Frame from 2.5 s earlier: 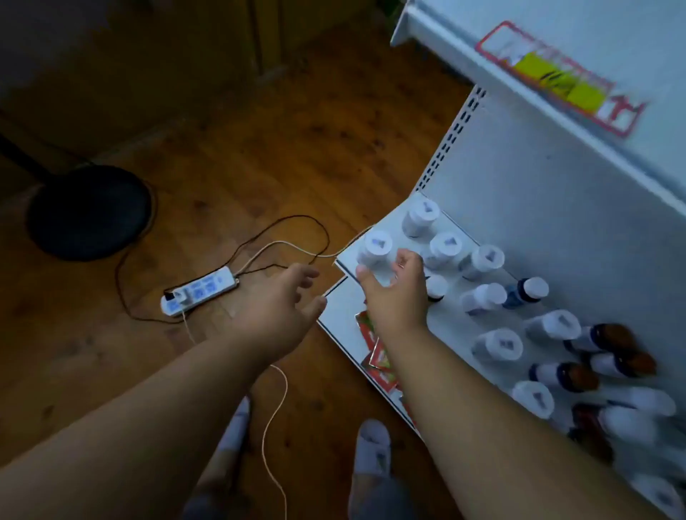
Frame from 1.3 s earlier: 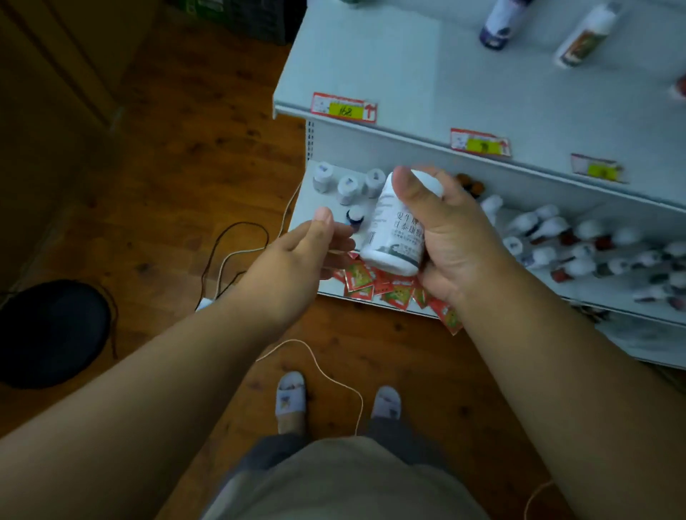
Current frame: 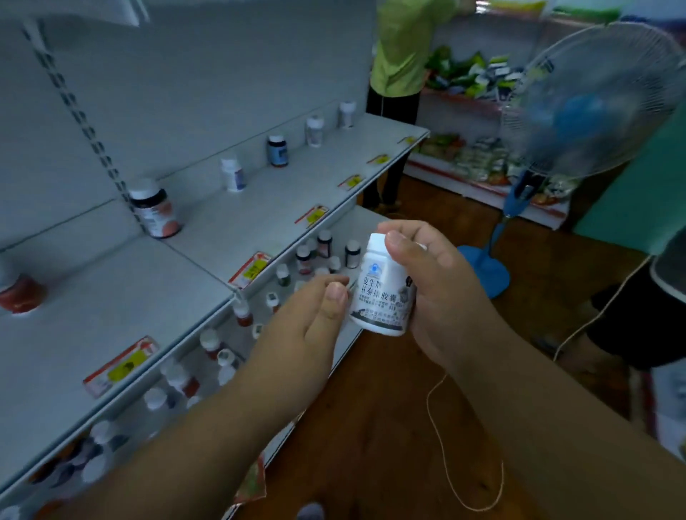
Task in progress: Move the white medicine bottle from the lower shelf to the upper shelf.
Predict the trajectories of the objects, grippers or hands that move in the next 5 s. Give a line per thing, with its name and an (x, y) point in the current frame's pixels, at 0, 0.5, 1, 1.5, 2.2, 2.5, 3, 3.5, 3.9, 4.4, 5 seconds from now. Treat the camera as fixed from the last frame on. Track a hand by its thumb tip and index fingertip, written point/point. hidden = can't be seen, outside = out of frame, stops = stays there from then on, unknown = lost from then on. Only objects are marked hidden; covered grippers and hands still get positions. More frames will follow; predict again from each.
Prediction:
white medicine bottle: (386, 285) (471, 173) (412, 120) (386, 103) (348, 119) (345, 120) (350, 112) (356, 110) stops
left hand: (344, 279)/(363, 278) (478, 160)/(456, 167) (407, 102)/(405, 120) (385, 102)/(366, 110) (356, 124)/(339, 124) (357, 124)/(338, 124) (364, 116)/(341, 109) (344, 179)/(314, 179) (310, 324)/(269, 353) outside unknown
right hand: (386, 239)/(377, 233) (478, 135)/(474, 136) (419, 79)/(410, 84) (390, 74)/(387, 75) (359, 108)/(352, 97) (359, 108)/(353, 99) (364, 104)/(357, 86) (337, 144)/(317, 126) (278, 292)/(231, 281) outside outside

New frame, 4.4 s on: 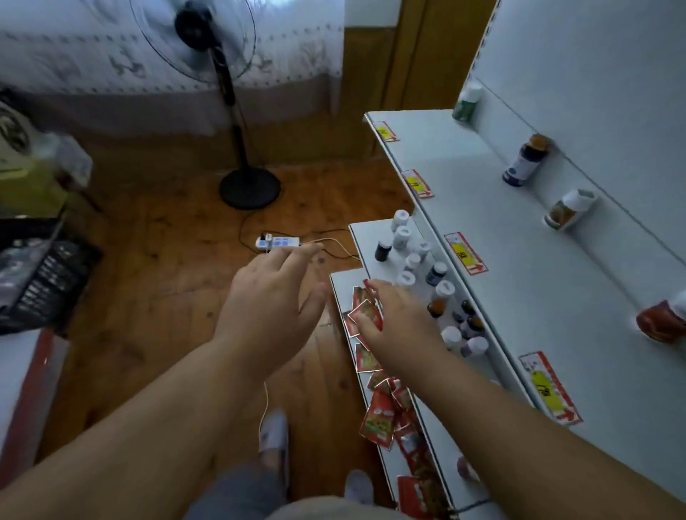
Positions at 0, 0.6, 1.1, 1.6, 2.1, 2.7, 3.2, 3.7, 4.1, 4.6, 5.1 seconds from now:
white medicine bottle: (400, 221) (400, 221) (400, 221) (403, 218) (334, 163) (316, 137) (364, 314) outside hidden hidden hidden
left hand: (321, 276)/(315, 239) (320, 171)/(323, 158) (347, 203)/(353, 188) (364, 206)/(369, 195) (319, 154)/(325, 152) (320, 141)/(336, 146) (381, 248)/(395, 284) outside unknown
right hand: (355, 307)/(366, 273) (337, 195)/(347, 188) (371, 200)/(387, 207) (395, 210)/(408, 221) (341, 156)/(342, 163) (326, 115)/(341, 153) (395, 305)/(415, 322) outside unknown

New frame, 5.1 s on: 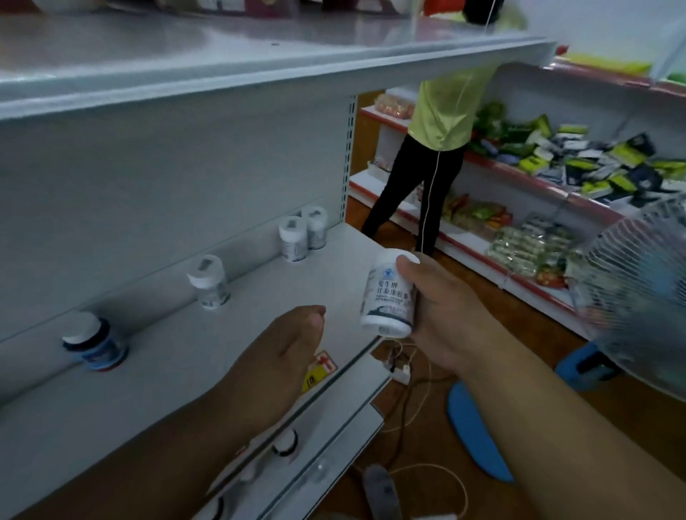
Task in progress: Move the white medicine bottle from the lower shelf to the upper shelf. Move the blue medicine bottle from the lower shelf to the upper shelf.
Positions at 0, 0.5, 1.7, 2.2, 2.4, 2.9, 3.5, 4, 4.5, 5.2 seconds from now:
white medicine bottle: (390, 293) (330, 256) (308, 248) stops
left hand: (315, 316)/(322, 307) (321, 275)/(283, 265) (329, 271)/(273, 253) outside outside unknown
right hand: (395, 263)/(378, 255) (329, 257)/(324, 234) (319, 259)/(311, 236) (102, 508)/(68, 458) outside unknown

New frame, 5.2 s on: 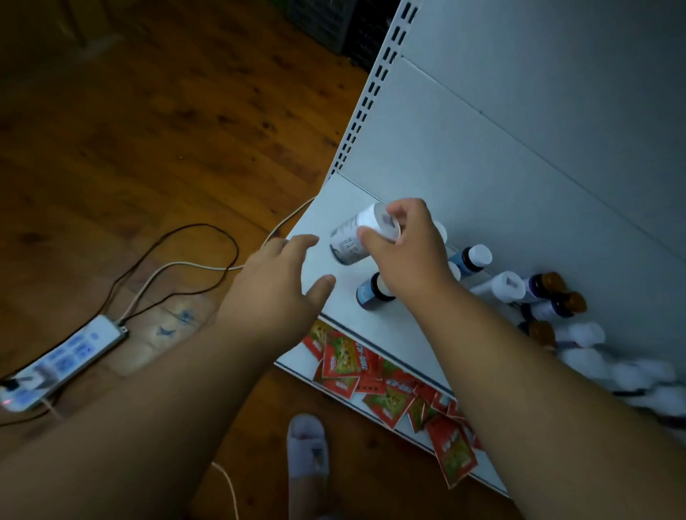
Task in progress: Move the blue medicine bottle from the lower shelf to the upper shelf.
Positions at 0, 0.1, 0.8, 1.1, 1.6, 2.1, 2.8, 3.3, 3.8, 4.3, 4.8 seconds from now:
white medicine bottle: (362, 234) (349, 257) hidden hidden hidden hidden hidden outside outside outside outside
left hand: (334, 270)/(315, 226) (305, 273)/(286, 233) unknown
right hand: (365, 226)/(385, 210) (365, 247)/(380, 237) unknown

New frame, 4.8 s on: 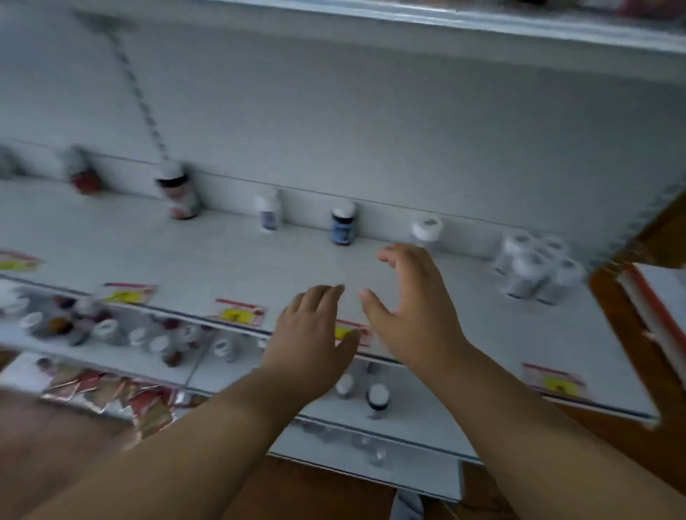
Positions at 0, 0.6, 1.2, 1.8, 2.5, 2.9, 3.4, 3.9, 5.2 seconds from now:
dark medicine bottle with blue label: outside outside outside outside outside outside outside outside (343, 246)
left hand: (358, 324)/(340, 280) outside outside outside outside outside outside outside (287, 257)/(300, 234)
right hand: (363, 286)/(377, 256) outside outside outside outside outside outside outside (351, 224)/(363, 230)

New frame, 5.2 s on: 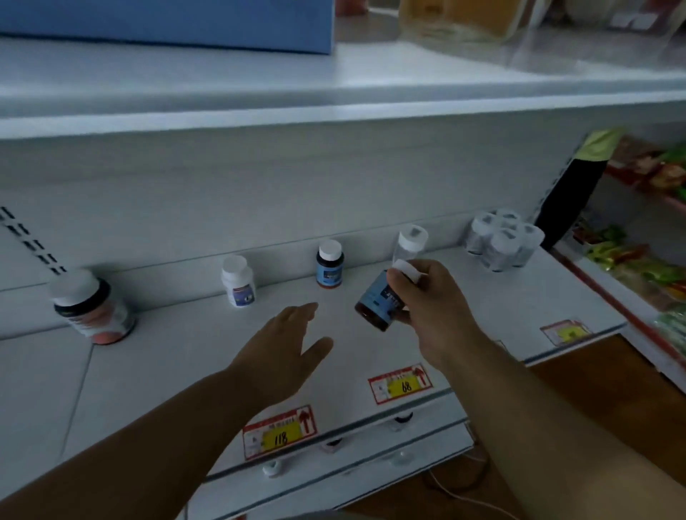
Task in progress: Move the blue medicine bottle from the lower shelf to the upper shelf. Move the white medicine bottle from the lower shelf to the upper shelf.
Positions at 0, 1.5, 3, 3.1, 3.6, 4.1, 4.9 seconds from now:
dark medicine bottle with blue label: (385, 296) (361, 260) hidden hidden hidden hidden hidden
left hand: (333, 335)/(318, 299) (340, 312)/(301, 283) unknown
right hand: (389, 272)/(397, 271) (343, 301)/(349, 258) unknown

